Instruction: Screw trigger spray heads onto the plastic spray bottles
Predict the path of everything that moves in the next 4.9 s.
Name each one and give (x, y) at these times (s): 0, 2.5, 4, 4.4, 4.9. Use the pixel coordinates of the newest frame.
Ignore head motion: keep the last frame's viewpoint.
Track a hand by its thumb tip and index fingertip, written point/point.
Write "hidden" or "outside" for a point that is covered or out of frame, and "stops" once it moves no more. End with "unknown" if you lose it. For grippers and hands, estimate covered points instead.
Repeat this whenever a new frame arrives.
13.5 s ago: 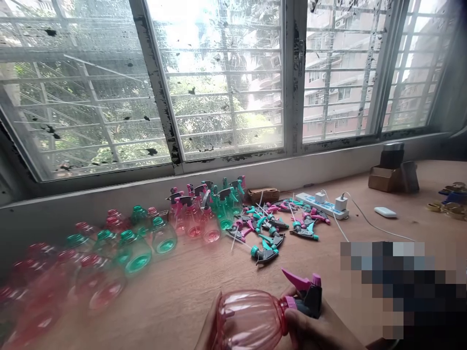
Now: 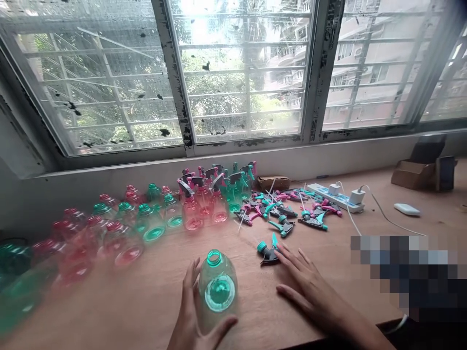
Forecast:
green translucent plastic bottle: (218, 284) (243, 323) (254, 295) (254, 300) (257, 297)
left hand: (227, 299)/(195, 261) (209, 293)/(255, 291) (240, 316)/(248, 284) (237, 319)/(250, 288) (254, 328)/(254, 277)
right hand: (280, 285)/(271, 254) (259, 319)/(258, 299) outside/(267, 340) outside outside/(267, 338)

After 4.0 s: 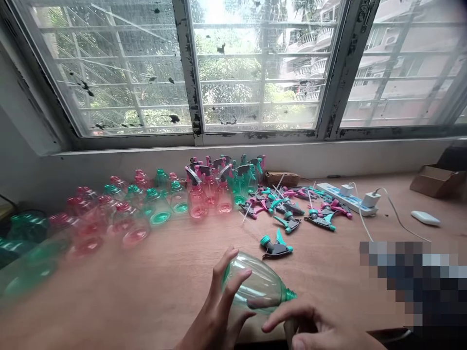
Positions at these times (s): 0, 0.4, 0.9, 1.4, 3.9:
green translucent plastic bottle: (255, 285) (255, 290) (257, 288) (259, 292) (276, 305)
left hand: (239, 303)/(250, 274) (236, 305)/(252, 279) (252, 316)/(256, 268) (252, 322)/(253, 275) outside/(285, 289)
right hand: outside/(266, 329) outside/(263, 349) outside/(265, 327) unknown

